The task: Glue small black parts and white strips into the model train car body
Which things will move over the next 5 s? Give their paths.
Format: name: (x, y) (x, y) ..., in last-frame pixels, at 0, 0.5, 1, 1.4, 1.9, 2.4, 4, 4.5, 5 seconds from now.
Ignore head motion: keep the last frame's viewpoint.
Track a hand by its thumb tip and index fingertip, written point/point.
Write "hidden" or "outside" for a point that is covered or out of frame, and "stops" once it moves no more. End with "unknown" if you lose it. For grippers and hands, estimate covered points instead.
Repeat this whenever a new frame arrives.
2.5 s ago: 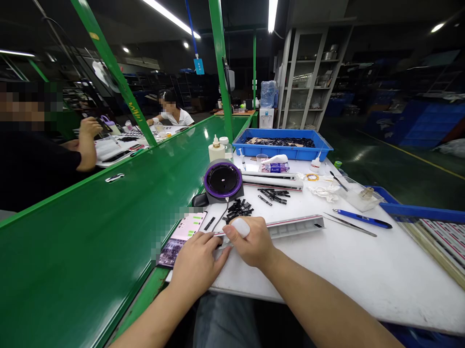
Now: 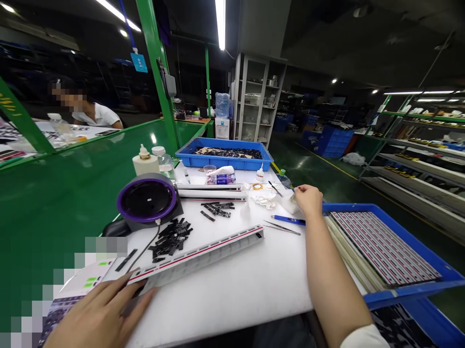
thin applicator stick: (290, 189) (290, 188) (312, 186) (214, 236) (135, 283) (136, 283) (291, 189) hidden hidden
right hand: (297, 189)/(297, 191) (299, 186)/(300, 191) (324, 180)/(323, 187) (229, 211)/(239, 223) (142, 279)/(150, 293) (139, 278)/(145, 286) (295, 189)/(300, 190) (240, 260)/(227, 244) (243, 249)/(233, 236)

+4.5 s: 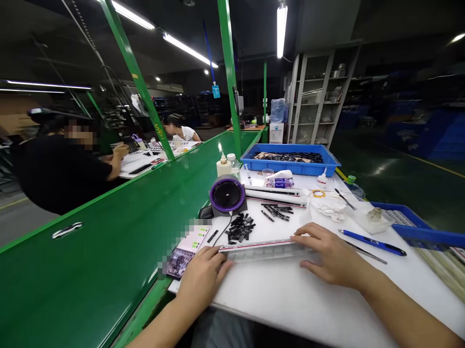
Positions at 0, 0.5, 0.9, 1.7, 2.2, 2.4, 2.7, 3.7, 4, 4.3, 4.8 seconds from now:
white model train car body with red stripe: (266, 249) (265, 246) (266, 246) (292, 195) (309, 213) (291, 252) (296, 247) (292, 250) stops
short black plastic strip: hidden hidden hidden hidden hidden hidden (281, 215) (287, 212) (305, 217) (322, 222) (342, 218)
left hand: (230, 260)/(226, 262) (227, 260)/(221, 257) (227, 258)/(220, 259) (256, 220)/(232, 194) (307, 231)/(307, 214) (281, 263)/(288, 255) (289, 252)/(289, 241) (284, 215)/(286, 210) (297, 219)/(296, 208) (312, 222)/(308, 211) (339, 220)/(324, 205)
right hand: (303, 261)/(290, 242) (306, 251)/(295, 236) (307, 251)/(296, 235) (325, 227)/(317, 211) (376, 204)/(359, 200) (358, 203)/(343, 204) (322, 221)/(318, 229) (314, 236)/(316, 248) (319, 227)/(317, 235) (326, 218)/(321, 222) (346, 220)/(344, 227)

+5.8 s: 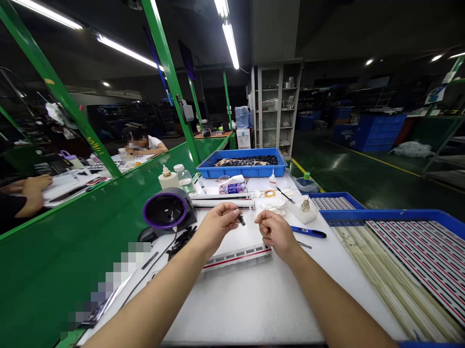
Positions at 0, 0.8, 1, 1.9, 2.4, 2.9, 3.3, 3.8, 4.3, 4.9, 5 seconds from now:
white model train car body with red stripe: (222, 260) (222, 260) (222, 260) (222, 260) (222, 260) (222, 260) (222, 260) (210, 265) (159, 298) (158, 301) (156, 301)
small black plastic piece: hidden (259, 213) (257, 216) (268, 236) (259, 229) (282, 201) (272, 207) (261, 222) (249, 242) (232, 258) (232, 258)
short black plastic strip: (241, 219) (252, 214) (252, 217) (264, 238) (253, 234) (187, 229) (184, 233) hidden hidden hidden hidden
left hand: (243, 211)/(239, 210) (250, 213)/(244, 215) (253, 216)/(246, 218) (266, 234)/(259, 228) (254, 232)/(249, 228) (187, 233)/(187, 230) (181, 238)/(183, 236) (251, 269)/(258, 245) (216, 274)/(218, 253) stops
right hand: (261, 225)/(258, 222) (263, 211)/(264, 215) (263, 215)/(263, 218) (274, 223)/(272, 229) (262, 223)/(264, 230) (284, 201)/(288, 207) (275, 207)/(278, 208) (264, 219)/(266, 221) (253, 240)/(252, 246) (241, 264)/(240, 267) (242, 266)/(240, 268)

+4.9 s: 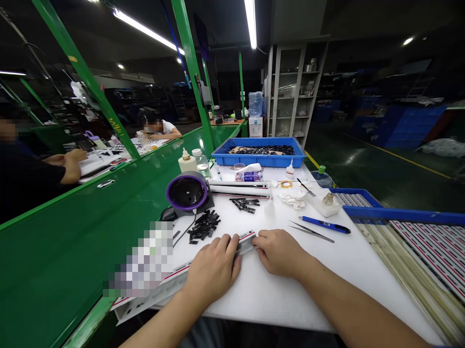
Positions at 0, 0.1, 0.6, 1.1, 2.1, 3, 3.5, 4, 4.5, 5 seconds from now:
white model train car body with red stripe: (187, 274) (187, 274) (187, 273) (188, 271) (194, 260) stops
translucent white glue bottle: (270, 209) (270, 209) (270, 209) (270, 209) (280, 195) (285, 207) (275, 213) stops
small black plastic piece: (253, 243) (252, 242) (252, 242) (261, 239) (277, 233) stops
left hand: (237, 256)/(238, 238) (238, 256)/(239, 237) (236, 255)/(238, 239) (231, 255)/(243, 247) (245, 232)/(256, 231) (249, 240)/(255, 239) stops
right hand: (260, 248)/(259, 252) (261, 250)/(259, 252) (262, 251)/(257, 249) (280, 235)/(269, 231) (278, 193)/(273, 180) (271, 203)/(272, 214) (263, 211)/(274, 225) stops

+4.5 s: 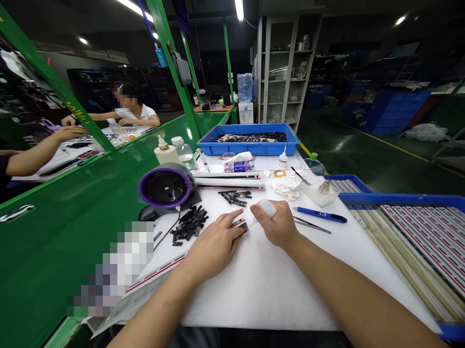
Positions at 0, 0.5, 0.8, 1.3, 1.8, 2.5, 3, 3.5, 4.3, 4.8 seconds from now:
translucent white glue bottle: (265, 210) (265, 210) (266, 209) (267, 207) (290, 193) (270, 192) (259, 205) stops
thin applicator stick: hidden hidden hidden hidden hidden hidden hidden (322, 174) (345, 168) (282, 196)
right hand: (253, 206)/(268, 222) (253, 206)/(268, 221) (254, 205)/(269, 221) (254, 204)/(271, 220) (288, 180)/(279, 192) (265, 195)/(266, 189) (268, 203)/(265, 187) (330, 174)/(329, 178) (358, 162)/(357, 166) (296, 178)/(302, 185)

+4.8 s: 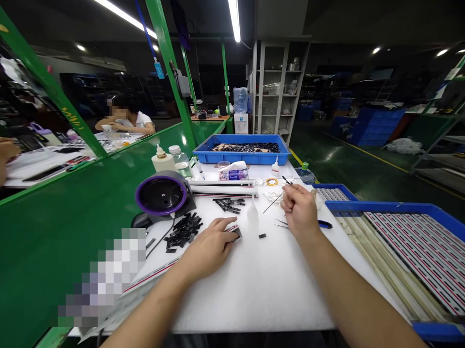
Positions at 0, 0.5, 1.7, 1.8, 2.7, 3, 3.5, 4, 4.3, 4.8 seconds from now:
white model train car body with red stripe: (169, 272) (171, 272) (171, 267) (170, 267) (166, 268) (166, 268) (162, 272) (160, 275) (199, 265) (239, 251)
thin applicator stick: (273, 203) (246, 221) (303, 182) (322, 180) hidden hidden hidden hidden hidden hidden
small black plastic piece: (262, 236) (262, 236) (262, 236) (262, 236) (262, 236) (262, 235) (260, 238) (259, 230) (278, 187) (275, 194)
left hand: (233, 241)/(241, 241) (232, 241)/(241, 240) (234, 239)/(240, 238) (235, 240)/(240, 239) (234, 236)/(239, 236) (234, 236)/(239, 235) (232, 238)/(239, 238) (230, 241)/(237, 238) (259, 256)/(260, 250) (233, 280)/(253, 270)
right hand: (285, 187)/(291, 193) (247, 214)/(252, 219) (312, 178)/(313, 186) (330, 173)/(330, 181) (295, 188)/(290, 186) (274, 235)/(259, 235) (266, 238)/(263, 242) (264, 229)/(263, 234) (281, 189)/(279, 193) (279, 192)/(278, 194)

